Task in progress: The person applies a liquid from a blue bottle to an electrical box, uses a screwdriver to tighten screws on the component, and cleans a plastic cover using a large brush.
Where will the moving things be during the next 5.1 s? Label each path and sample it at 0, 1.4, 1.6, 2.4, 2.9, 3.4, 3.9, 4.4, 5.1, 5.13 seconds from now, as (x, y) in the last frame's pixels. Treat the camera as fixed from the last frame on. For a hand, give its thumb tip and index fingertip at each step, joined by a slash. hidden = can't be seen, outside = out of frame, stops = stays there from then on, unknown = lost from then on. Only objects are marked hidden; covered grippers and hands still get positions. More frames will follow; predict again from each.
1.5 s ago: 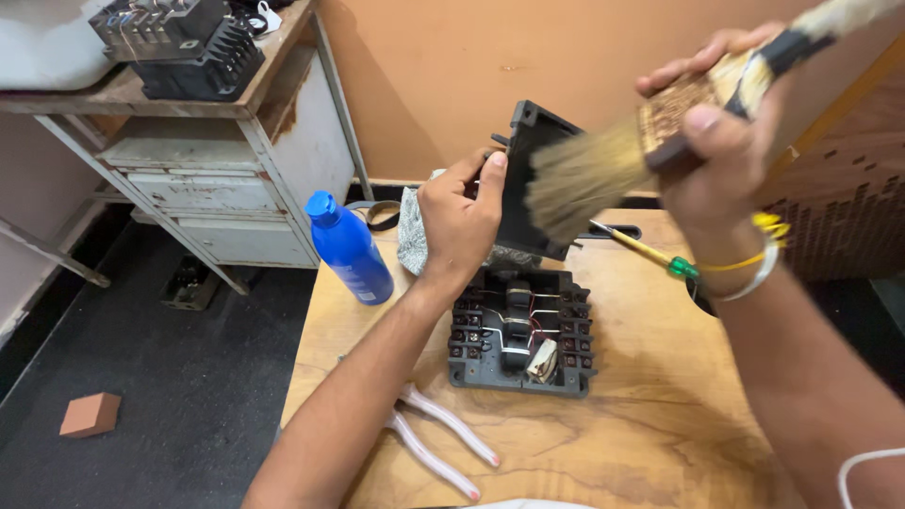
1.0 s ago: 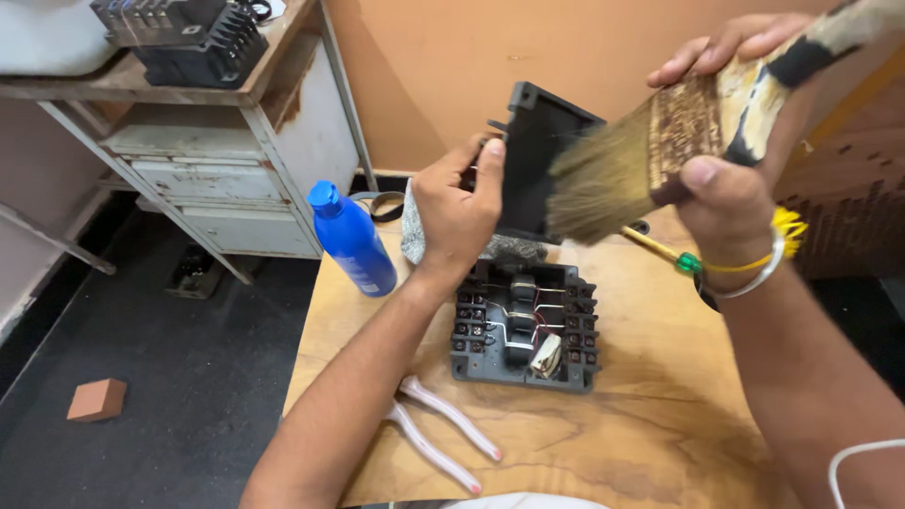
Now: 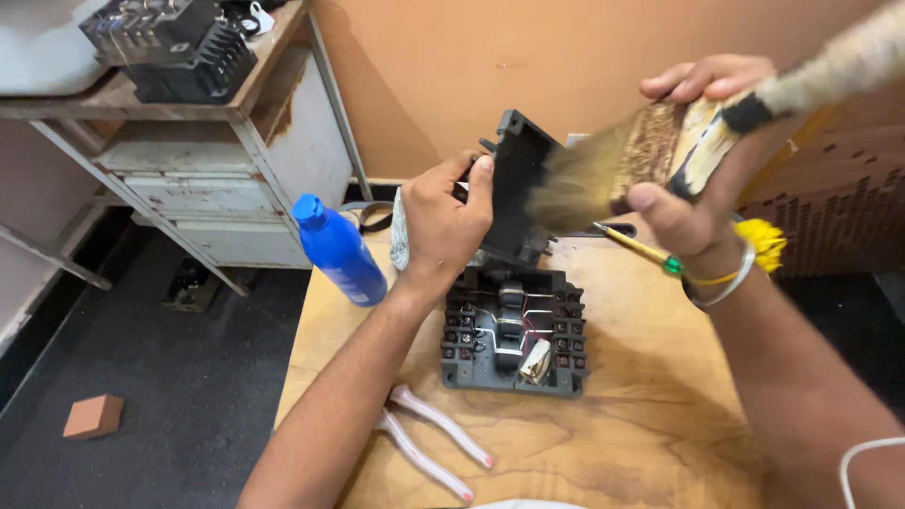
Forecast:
large paint brush: (693, 144) (616, 154) (616, 172) (599, 165) (660, 158) (742, 213) (701, 399) (740, 427) stops
black plastic cover: (520, 187) (500, 191) (496, 171) (503, 189) (495, 159) (494, 158) (530, 177) (633, 272) (759, 236) (760, 236)
green-handled screwdriver: (662, 260) (662, 260) (662, 260) (662, 260) (662, 260) (662, 260) (662, 260) (669, 267) (676, 274) (677, 274)
left hand: (482, 158)/(483, 157) (445, 149)/(453, 147) (429, 147)/(441, 144) (460, 151)/(464, 150) (455, 140)/(455, 138) (435, 136)/(440, 134) (455, 144)/(472, 146) (590, 208)/(599, 215) (631, 264)/(650, 252) (634, 265)/(655, 253)
right hand: (615, 197)/(670, 111) (556, 183)/(648, 113) (591, 215)/(609, 138) (526, 199)/(592, 145) (575, 183)/(664, 118) (688, 253)/(753, 193) (694, 441)/(719, 367) (694, 264)/(674, 246) (818, 255)/(804, 263) (816, 256)/(801, 263)

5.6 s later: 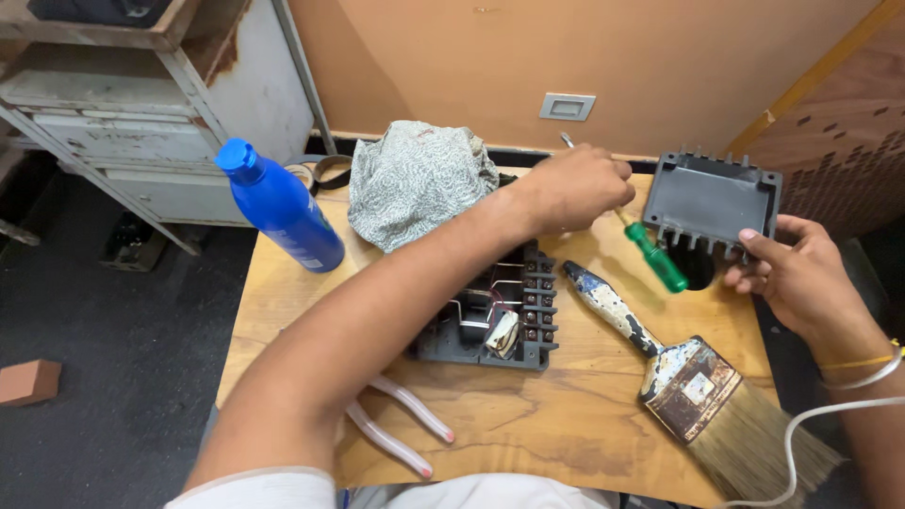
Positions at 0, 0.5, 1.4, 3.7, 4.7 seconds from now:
black plastic cover: (711, 202) (664, 232) (616, 243) stops
green-handled screwdriver: (631, 226) (530, 165) (707, 261) (778, 168) (517, 107)
grey patterned cloth: (419, 182) (419, 182) (419, 182) (419, 182) (437, 190)
left hand: (598, 201)/(604, 203) (508, 171)/(511, 157) (459, 416)/(454, 241) (467, 98)/(445, 71) (478, 176)/(468, 133)
right hand: (747, 233)/(750, 226) (696, 265)/(728, 248) (836, 207)/(838, 274) (888, 109)/(889, 165) outside/(619, 27)

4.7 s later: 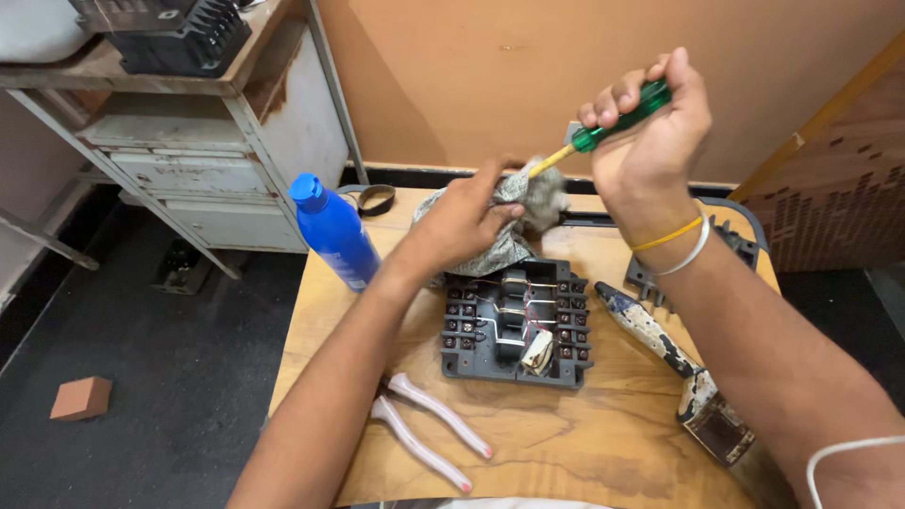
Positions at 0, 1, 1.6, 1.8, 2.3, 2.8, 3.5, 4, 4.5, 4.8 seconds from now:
green-handled screwdriver: (573, 147) (734, 151) (705, 227) (676, 235) (660, 236) (599, 234) (593, 243) (590, 257) (575, 275) (613, 230)
grey patterned cloth: (488, 219) (423, 203) stops
left hand: (525, 206)/(516, 168) (463, 165)/(449, 148) (546, 295)/(525, 221) (543, 405)/(526, 254) (533, 400)/(508, 255) (527, 395)/(507, 256) (525, 396)/(505, 258) (521, 393)/(508, 255) (524, 386)/(511, 249) (529, 391)/(519, 252)
right hand: (689, 48)/(658, 73) (904, 60)/(863, 109) (879, 109)/(827, 173) (831, 125)/(777, 189) (790, 124)/(756, 184) (642, 131)/(628, 181) (662, 108)/(643, 198) (668, 145)/(692, 202) (682, 230)/(691, 245) (673, 96)/(684, 157)

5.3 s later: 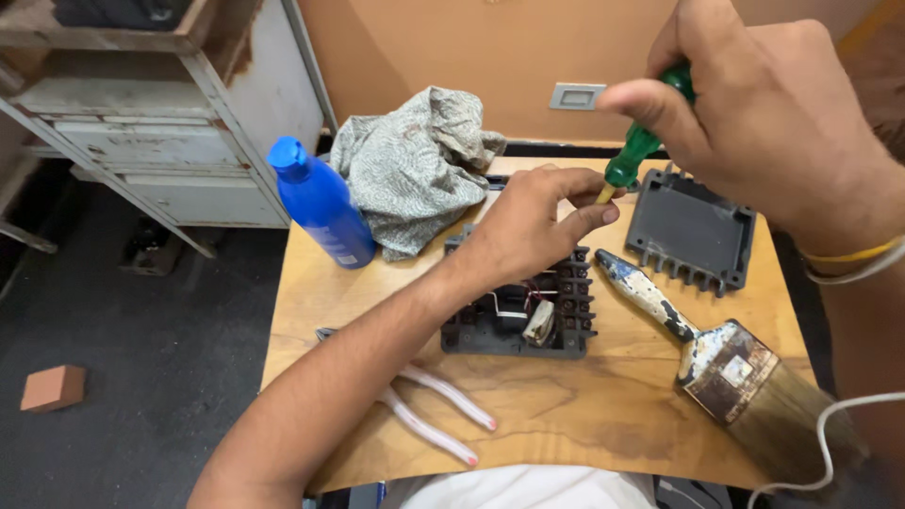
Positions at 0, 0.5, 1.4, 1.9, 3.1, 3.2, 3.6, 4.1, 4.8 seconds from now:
green-handled screwdriver: (617, 177) (621, 182) (618, 181) (620, 181) (638, 198) (652, 187) (622, 180) (640, 174) (546, 118)
left hand: (619, 216)/(609, 199) (625, 217)/(608, 195) (622, 217)/(621, 202) (616, 215)/(618, 201) (636, 234)/(621, 214) (645, 233)/(629, 214) (618, 229)/(623, 228) (613, 227)/(610, 219) (570, 182)/(562, 174)
right hand: (628, 96)/(679, 62) (641, 134)/(667, 72) (665, 153)/(648, 61) (686, 171)/(691, 102) (658, 246)/(688, 173) (623, 205)/(656, 159) (611, 188)/(615, 120) (597, 201)/(589, 138) (589, 252)/(577, 241)

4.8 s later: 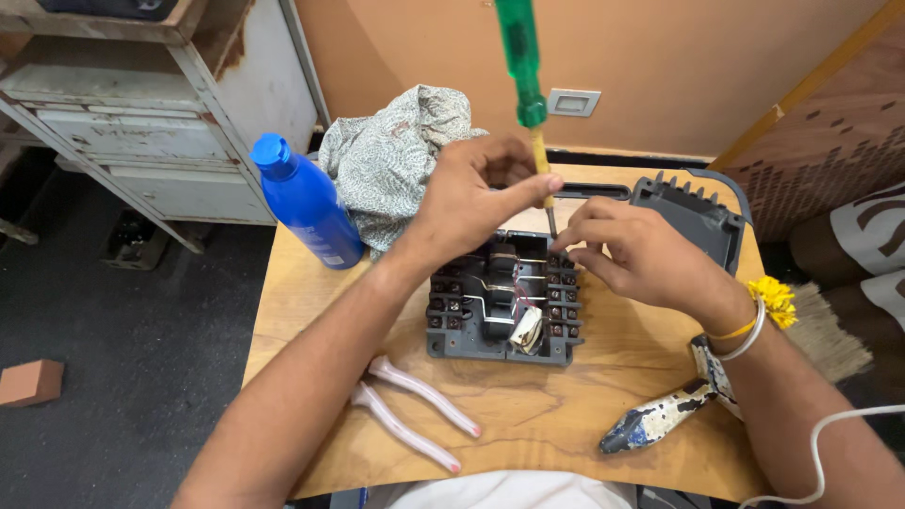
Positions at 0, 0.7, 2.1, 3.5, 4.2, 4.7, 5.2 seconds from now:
green-handled screwdriver: (533, 120) (468, 170) (560, 221) (547, 213) (549, 214) (544, 205) (631, 170)
small dark screw: hidden hidden (607, 266) (602, 272) (599, 277) (606, 273) (699, 213)
left hand: (556, 185)/(548, 178) (498, 234)/(489, 228) (544, 248)/(522, 275) (550, 252)/(529, 271) (555, 253)/(527, 272) (550, 255)/(530, 261) (633, 222)/(622, 228)
right hand: (574, 257)/(561, 245) (570, 265)/(550, 261) (616, 278)/(610, 267) (611, 284)/(606, 270) (608, 288)/(601, 274) (613, 285)/(608, 271) (699, 230)/(698, 208)

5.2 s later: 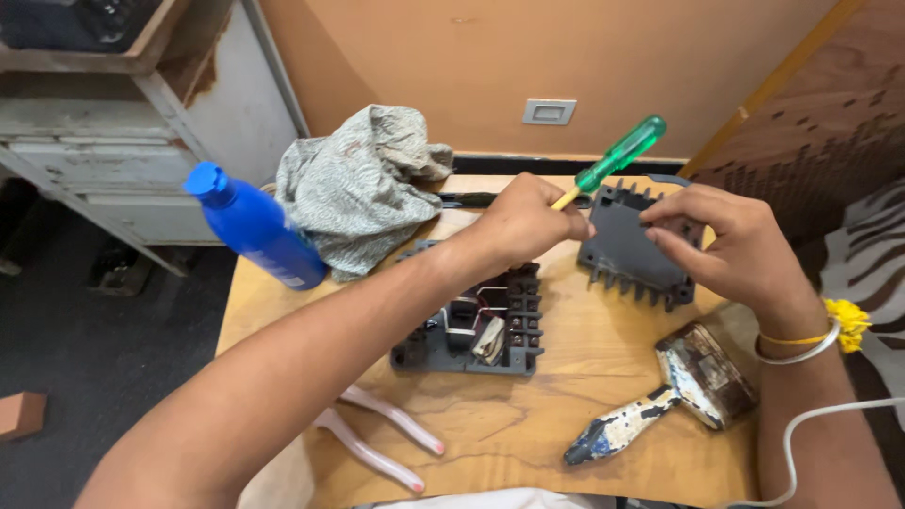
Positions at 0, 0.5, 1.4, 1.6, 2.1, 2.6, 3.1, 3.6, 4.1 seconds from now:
green-handled screwdriver: (585, 182) (613, 177) (610, 169) (608, 167) (620, 177) (627, 191) (546, 154) (530, 163) (611, 200)
small dark screw: (648, 223) (643, 218) (650, 212) (648, 211) (652, 221) (655, 238) (616, 246) (600, 245) (600, 245)
left hand: (589, 234)/(581, 240) (629, 224)/(619, 231) (638, 215)/(633, 219) (634, 213)/(631, 214) (641, 219)/(632, 235) (639, 233)/(635, 242) (568, 183)/(541, 209) (528, 172)/(544, 220) (605, 227)/(614, 216)
right hand: (652, 240)/(649, 218) (651, 230)/(654, 209) (656, 227)/(663, 206) (654, 224)/(661, 200) (651, 229)/(664, 205) (650, 244)/(659, 221) (626, 256)/(618, 241) (639, 229)/(632, 201) (677, 122)/(637, 114)

